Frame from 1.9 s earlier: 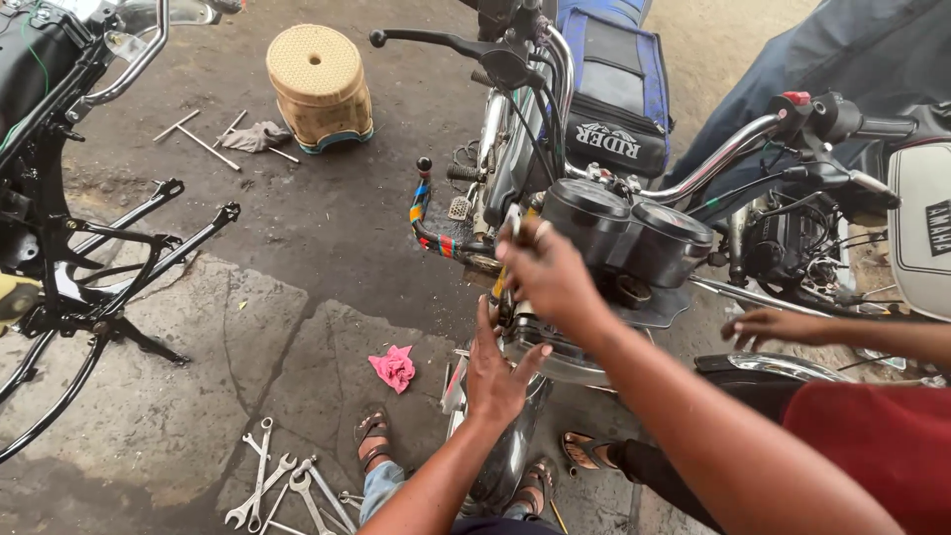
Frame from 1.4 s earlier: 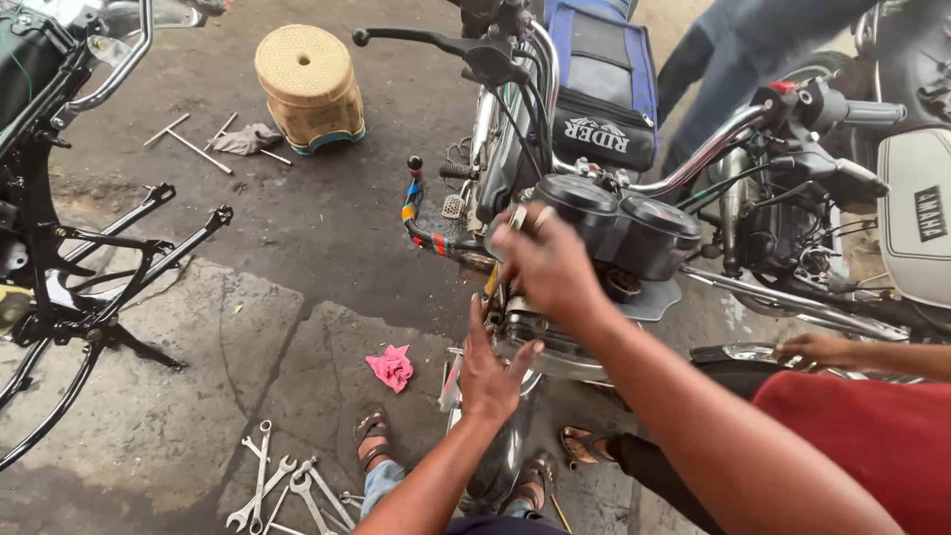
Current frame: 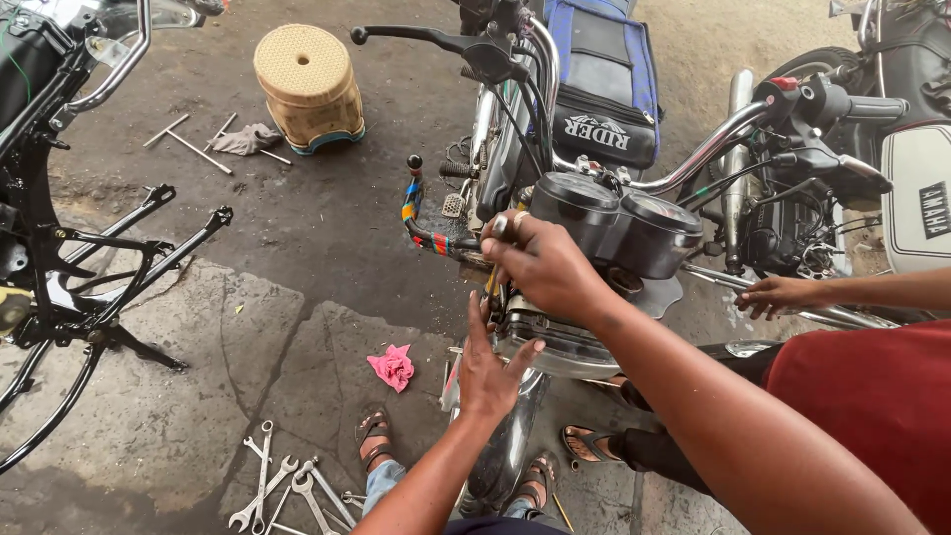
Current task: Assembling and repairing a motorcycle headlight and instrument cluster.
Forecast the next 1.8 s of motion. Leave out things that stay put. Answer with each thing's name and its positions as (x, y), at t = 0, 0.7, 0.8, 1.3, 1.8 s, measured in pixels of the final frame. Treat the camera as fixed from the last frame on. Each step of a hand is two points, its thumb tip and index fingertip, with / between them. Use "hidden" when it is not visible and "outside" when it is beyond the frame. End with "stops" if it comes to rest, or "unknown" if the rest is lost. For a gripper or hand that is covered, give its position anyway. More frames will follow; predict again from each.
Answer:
silver ring spanner: (498, 259) (475, 270) (491, 281) (544, 289) (540, 297)
rectangular motorcycle headlight: (565, 346) (586, 333) (589, 334) (576, 342) (591, 331)
left hand: (545, 346)/(469, 294) (541, 347)/(482, 293) (540, 350)/(478, 294) (560, 337)/(479, 287) (552, 325)/(485, 302)
right hand: (489, 239)/(489, 240) (455, 261)/(470, 250) (466, 262)/(480, 261) (546, 277)/(544, 276) (527, 312)/(536, 287)

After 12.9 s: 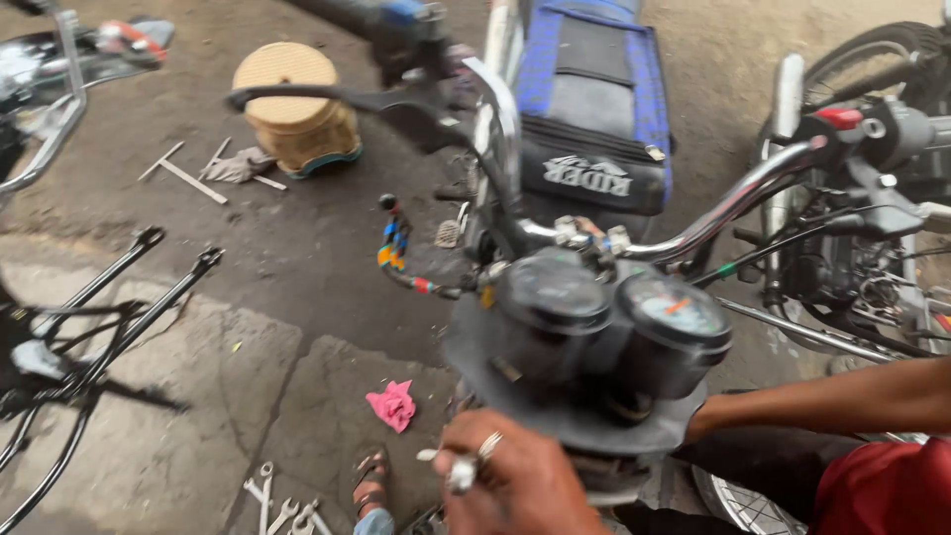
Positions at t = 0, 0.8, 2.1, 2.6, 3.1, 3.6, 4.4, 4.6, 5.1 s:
silver ring spanner: (462, 474) outside outside outside outside outside outside outside outside
rectangular motorcycle headlight: hidden (585, 460) (526, 429) (528, 439) (542, 449) stops
right hand: (441, 466)/(449, 451) (430, 523)/(453, 484) outside outside outside/(648, 534) outside outside outside outside

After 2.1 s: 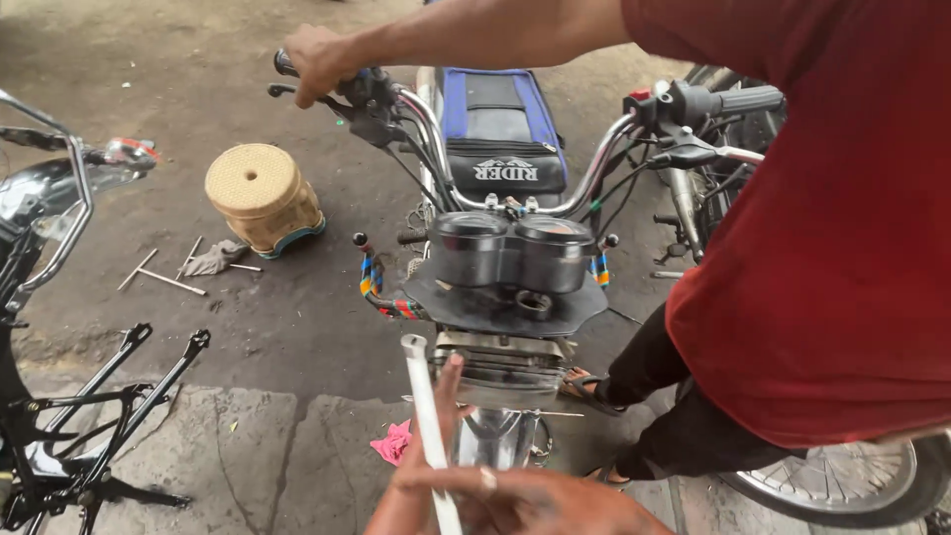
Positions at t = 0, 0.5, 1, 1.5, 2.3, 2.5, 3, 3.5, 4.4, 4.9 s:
silver ring spanner: (431, 438) (621, 415) (607, 409) (617, 408) (614, 419) (623, 420) (630, 414) (608, 510) (577, 451) (577, 451)
left hand: (458, 355)/(423, 343) (455, 336)/(437, 325) (468, 340)/(439, 327) (471, 340)/(436, 327) (465, 332)/(439, 319) (466, 335)/(441, 322) (463, 340)/(437, 322) (466, 342)/(427, 331) (469, 353)/(426, 334) (485, 350)/(437, 317)
right hand: outside/(437, 486) (608, 472)/(614, 434) (600, 449)/(603, 416) (615, 428)/(606, 413) (634, 469)/(607, 435) (591, 445)/(604, 401) (605, 415)/(605, 392) (584, 502)/(586, 498) (575, 409)/(588, 393) (540, 320)/(554, 312)

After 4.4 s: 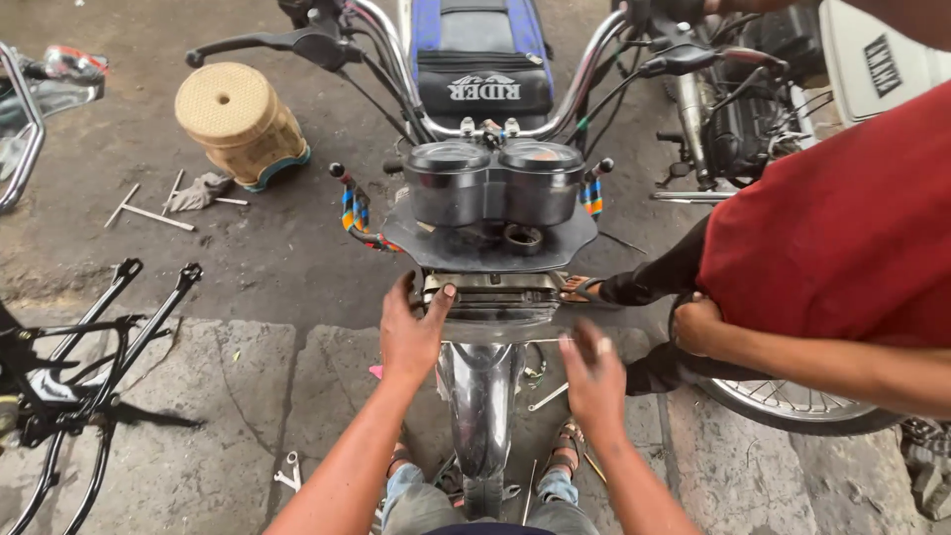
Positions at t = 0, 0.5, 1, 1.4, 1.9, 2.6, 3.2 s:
left hand: (453, 293)/(410, 276) (468, 289)/(418, 258) (476, 295)/(420, 258) (477, 289)/(419, 253) (476, 291)/(415, 256) (424, 256)/(418, 243) (425, 245)/(411, 226)
right hand: (564, 345)/(578, 330) (526, 257)/(541, 249) (526, 272)/(527, 265) (535, 274)/(539, 269) (523, 287)/(527, 282) (532, 296)/(533, 281) (527, 298)/(530, 282)

